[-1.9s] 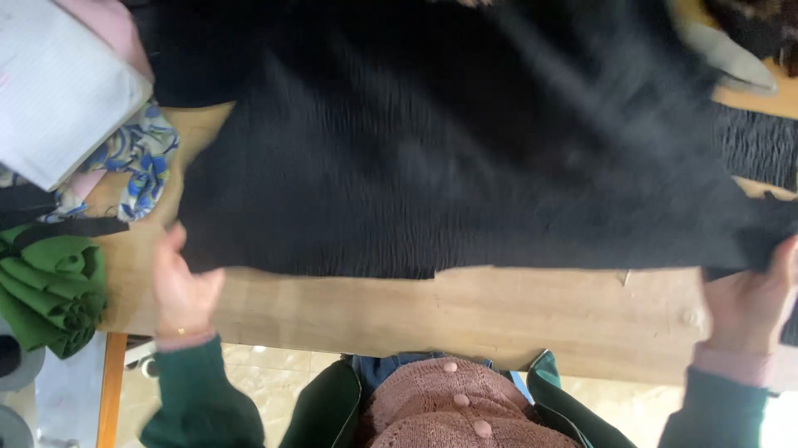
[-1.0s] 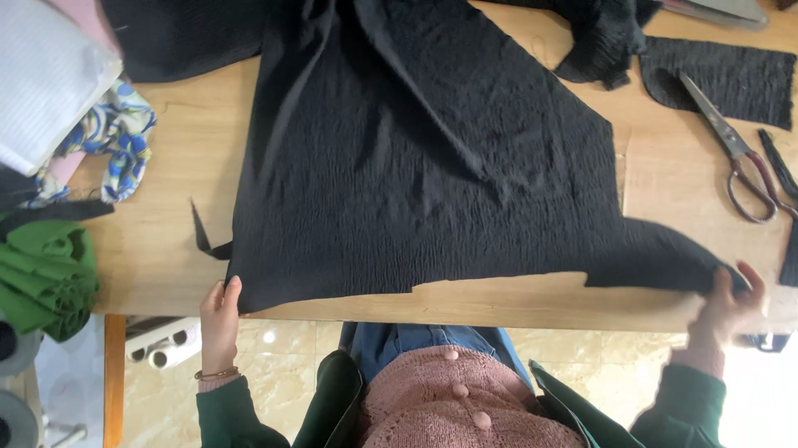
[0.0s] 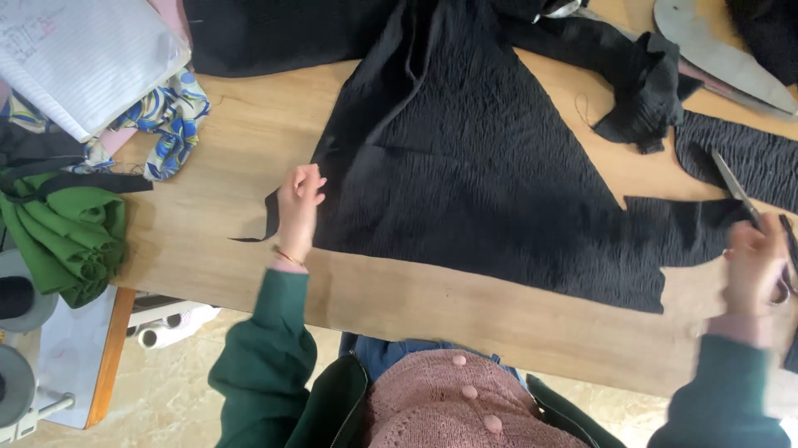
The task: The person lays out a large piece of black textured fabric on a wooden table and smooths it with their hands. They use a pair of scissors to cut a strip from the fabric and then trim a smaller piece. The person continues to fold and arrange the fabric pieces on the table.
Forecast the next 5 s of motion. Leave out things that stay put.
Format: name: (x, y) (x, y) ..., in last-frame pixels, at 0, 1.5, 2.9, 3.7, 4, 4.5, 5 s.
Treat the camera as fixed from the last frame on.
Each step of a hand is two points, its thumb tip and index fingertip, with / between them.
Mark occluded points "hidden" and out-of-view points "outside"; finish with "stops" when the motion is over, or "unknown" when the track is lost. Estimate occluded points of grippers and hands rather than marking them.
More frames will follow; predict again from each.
large black crinkled fabric: (468, 180) (481, 209) (476, 193) (476, 204) (489, 201) (478, 196) (478, 196)
left hand: (315, 169)/(320, 171) (367, 180)/(361, 169) (412, 250)/(403, 210) (329, 150)/(332, 142) (369, 103)/(378, 121) (336, 119)/(328, 111) (340, 238)/(317, 241)
right hand: (738, 226)/(758, 212) (662, 256)/(679, 235) (628, 291)/(652, 273) (643, 311)/(670, 294) (644, 301)/(669, 284) (636, 302)/(663, 287) (635, 296)/(664, 280)

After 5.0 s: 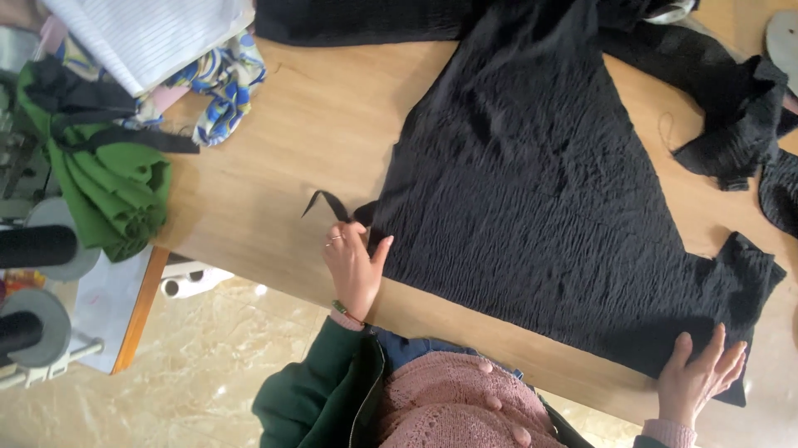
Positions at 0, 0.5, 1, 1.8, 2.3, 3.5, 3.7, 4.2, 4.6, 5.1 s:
small black fabric piece with curved corner: (781, 193) (781, 193) (781, 193) (781, 193) (781, 193) (781, 193) (781, 193) outside (745, 265) (544, 384)
long tangled black fabric offcut: (733, 124) (733, 124) (733, 124) (733, 124) (733, 124) (733, 124) (733, 124) (733, 124) (738, 135) (749, 159)
left hand: (387, 234)/(363, 233) (371, 240)/(364, 245) (381, 249)/(367, 255) (369, 254)/(358, 260) (420, 260)/(409, 239) (367, 231)/(365, 217) (367, 232)/(362, 220) (345, 247)/(341, 239) (408, 259)/(397, 247) (544, 381)/(557, 367)
right hand: (686, 340)/(722, 329) (701, 342)/(704, 344) (705, 353)/(706, 361) (726, 371)/(725, 386) (691, 345)/(708, 339) (679, 320)/(715, 299) (795, 299)/outside outside unknown

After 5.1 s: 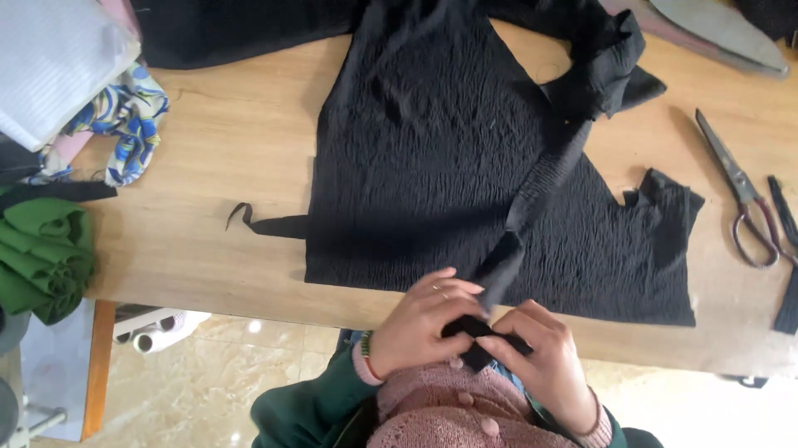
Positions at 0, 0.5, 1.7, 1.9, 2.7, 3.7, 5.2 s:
small black fabric piece with curved corner: (484, 339) (456, 298) (473, 254) (472, 254) (465, 253) (497, 226) (476, 251)
long tangled black fabric offcut: (596, 81) (561, 103) (568, 107) (568, 107) (568, 100) (560, 104) (586, 103)
left hand: (475, 334)/(483, 317) (418, 288)/(414, 263) (417, 216)/(407, 205) (412, 217)/(403, 206) (424, 228)/(416, 210) (394, 188)/(408, 181) (448, 220)/(456, 211)
right hand: (485, 341)/(498, 340) (485, 285)/(491, 275) (509, 253)/(531, 241) (508, 252)/(528, 243) (520, 260)/(530, 250) (578, 271)/(591, 255) (668, 270)/(680, 257)

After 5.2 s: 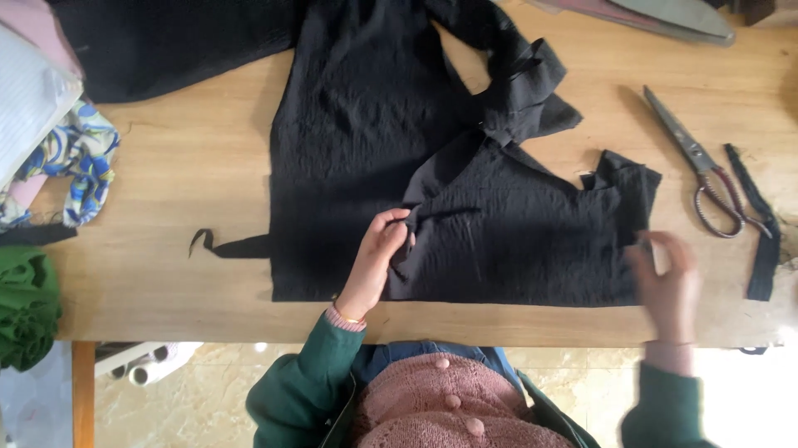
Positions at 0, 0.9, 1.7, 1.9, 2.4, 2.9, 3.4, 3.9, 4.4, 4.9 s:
large black crinkled fabric: (399, 156) (399, 156) (399, 156) (399, 156) (399, 156) (399, 156) (399, 156) (399, 156) (439, 155) (565, 88)
tailor's scissors: (703, 165) (701, 160) (594, 290) (589, 293) (584, 289) (661, 212) (717, 195) (706, 208) stops
small black fabric piece with curved corner: (436, 255) (477, 247) (478, 237) (477, 245) (470, 243) (457, 225) (521, 217) (553, 272) (617, 143) (727, 45)
long tangled black fabric offcut: (521, 97) (517, 93) (518, 95) (518, 95) (519, 96) (514, 95) (511, 10) stops
left hand: (401, 228)/(411, 217) (486, 232)/(494, 199) (486, 250)/(509, 200) (486, 255)/(513, 206) (483, 259)/(515, 210) (452, 175)/(437, 113) (512, 183)/(510, 131) (519, 260)/(524, 229) (380, 156)/(351, 128) (392, 76)/(376, 59)
right hand: (634, 251)/(644, 237) (715, 216)/(737, 179) (613, 298)/(586, 310) (609, 313)/(566, 292) (598, 313)/(566, 283) (648, 241)/(654, 220) (701, 227)/(727, 203) (571, 276)/(548, 263) (589, 178)/(600, 161) (692, 91)/(713, 61)

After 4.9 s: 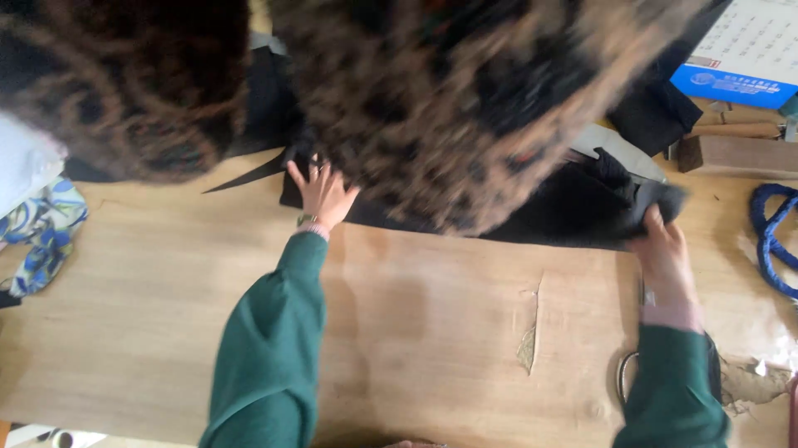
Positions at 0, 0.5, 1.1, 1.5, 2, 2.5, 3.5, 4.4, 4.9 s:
large black crinkled fabric: (511, 218) (416, 221) stops
small black fabric piece with curved corner: (648, 205) (615, 262) (615, 262) (615, 262) (615, 262) (615, 262) (622, 247) (338, 368) (339, 360)
black fabric piece with chalk lines: (651, 115) (657, 107) (677, 170) (417, 354) (336, 315) (301, 310) (328, 244) (320, 250) (320, 250)
left hand: (357, 184)/(346, 167) (441, 316)/(433, 277) (426, 308)/(426, 283) (395, 350)/(385, 315) (344, 362)/(322, 335) (158, 305)/(137, 300) (348, 257)/(338, 221) (291, 378)/(288, 353) (286, 377)/(285, 354)
right hand: (631, 229)/(648, 205) (607, 144)/(612, 133) (679, 217)/(681, 198) outside/(398, 419) (382, 397)/(404, 364) (364, 385)/(379, 350) (576, 277)/(607, 270) (444, 380)/(456, 362) (437, 402)/(439, 391)

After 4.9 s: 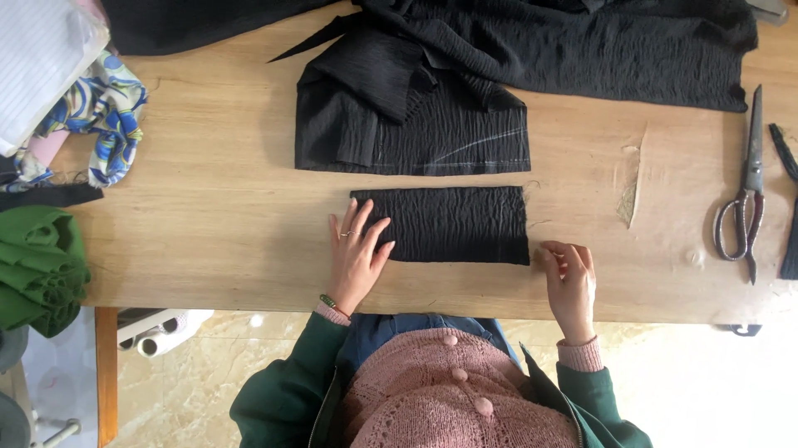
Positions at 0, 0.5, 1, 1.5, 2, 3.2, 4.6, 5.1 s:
tailor's scissors: (751, 187) (751, 187) (749, 183) (743, 188) (620, 323) (527, 315) (523, 293) (559, 292)
left hand: (393, 243)/(390, 221) (408, 274)/(411, 268) (407, 278)/(410, 268) (351, 271)/(353, 265) (487, 275)/(498, 268) (505, 264)/(510, 266) (511, 266)/(514, 265) (514, 268)/(522, 262)
right hand: (546, 253)/(545, 245) (523, 275)/(526, 272) (726, 226)/(755, 223) (714, 224)/(747, 198) (645, 362)/(601, 349) (526, 350)/(515, 321) (528, 306)/(499, 304) (552, 300)/(545, 300)

